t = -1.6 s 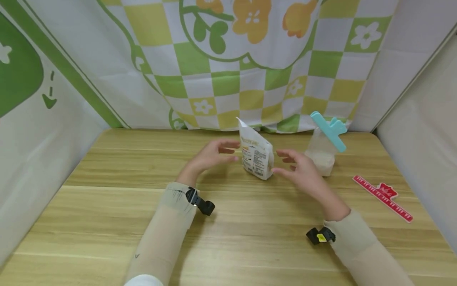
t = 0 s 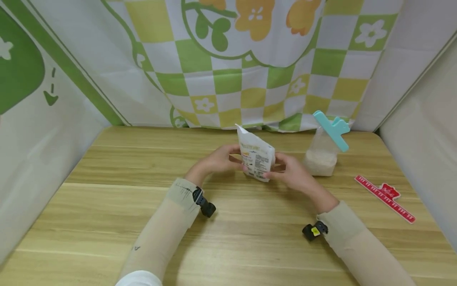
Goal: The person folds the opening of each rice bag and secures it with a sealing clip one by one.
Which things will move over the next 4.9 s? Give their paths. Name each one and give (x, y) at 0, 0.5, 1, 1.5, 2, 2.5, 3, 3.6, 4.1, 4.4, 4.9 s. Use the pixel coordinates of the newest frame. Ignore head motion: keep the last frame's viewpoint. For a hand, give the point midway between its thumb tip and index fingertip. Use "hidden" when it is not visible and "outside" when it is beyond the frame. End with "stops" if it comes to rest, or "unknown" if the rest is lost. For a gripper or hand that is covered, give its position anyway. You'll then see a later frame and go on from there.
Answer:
white printed rice bag: (256, 156) (257, 160) (257, 168) (258, 179) (260, 190) (261, 200) (261, 204) (263, 202) (262, 200) stops
left hand: (243, 160) (243, 166) (244, 174) (243, 184) (246, 194) (247, 203) (245, 203) (249, 177) (252, 171) stops
right hand: (256, 164) (257, 169) (258, 176) (259, 186) (262, 197) (264, 208) (265, 209) (273, 191) (272, 184) (272, 183) (276, 183)

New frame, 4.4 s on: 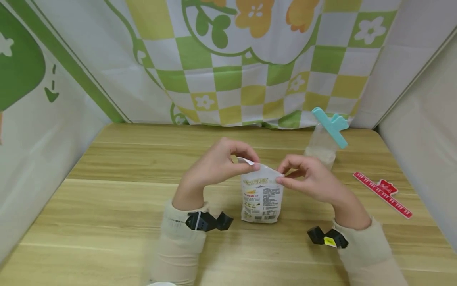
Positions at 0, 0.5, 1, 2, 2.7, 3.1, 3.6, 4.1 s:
left hand: (252, 166) (255, 165) (254, 164) (250, 160) (247, 159) (247, 158) (247, 159) (250, 162)
right hand: (271, 179) (275, 178) (275, 179) (270, 176) (267, 174) (268, 172) (262, 170) (261, 171)

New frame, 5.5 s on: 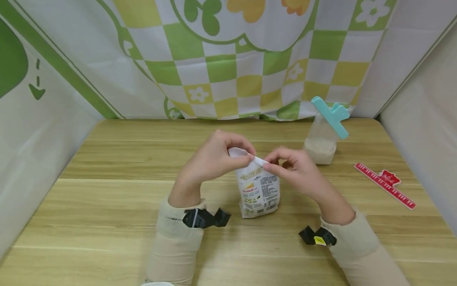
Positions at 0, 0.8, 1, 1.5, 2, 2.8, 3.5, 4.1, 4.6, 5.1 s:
left hand: (247, 158) (250, 157) (253, 156) (255, 159) (256, 163) stops
right hand: (258, 166) (260, 166) (262, 166) (262, 168) (271, 166) (353, 146) (378, 157) (370, 168) (372, 175) (373, 176)

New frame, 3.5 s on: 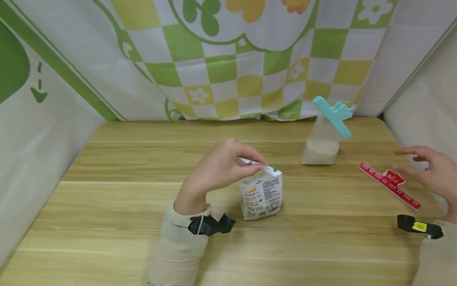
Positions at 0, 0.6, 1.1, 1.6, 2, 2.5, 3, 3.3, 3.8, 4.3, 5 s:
red and white sealing clip: (391, 184) (391, 184) (392, 184) (391, 185) (390, 185) (388, 185) (382, 184) (372, 183) (349, 184) (324, 187) (314, 179)
right hand: (382, 157) (374, 168) (376, 175) (378, 176) (376, 173) (372, 172) (361, 169) (352, 169) (337, 175) (314, 179) (306, 173)

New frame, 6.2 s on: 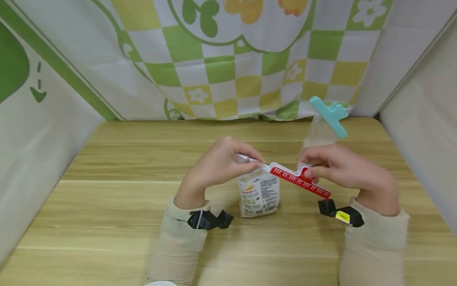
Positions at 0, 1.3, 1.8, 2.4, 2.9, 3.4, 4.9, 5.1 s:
red and white sealing clip: (301, 178) (294, 172) (288, 169) (285, 166) (282, 164) (276, 162) (260, 157) (258, 157)
left hand: (255, 166) (250, 161) (250, 163) (243, 164) (240, 162) (241, 162) (245, 165) (245, 166)
right hand: (294, 173) (286, 168) (281, 163) (279, 160) (277, 158) (272, 156) (258, 153) (257, 153)

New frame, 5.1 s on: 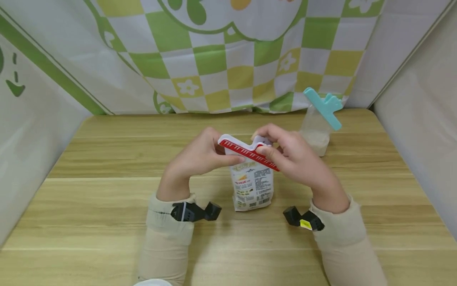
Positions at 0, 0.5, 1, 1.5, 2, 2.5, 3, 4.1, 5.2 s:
white printed rice bag: (252, 179) (252, 179) (251, 179) (254, 176) (253, 174) (253, 182) (253, 180) (248, 154) hidden
red and white sealing clip: (251, 152) (247, 150) (246, 149) (252, 150) (250, 152) (251, 166) (251, 160) (246, 131) hidden
left hand: (237, 161) (237, 159) (228, 150) (235, 150) (232, 160) (234, 183) (238, 184) (234, 161) unknown
right hand: (249, 147) (248, 146) (261, 160) (268, 163) (264, 171) (258, 191) (258, 187) (253, 163) unknown

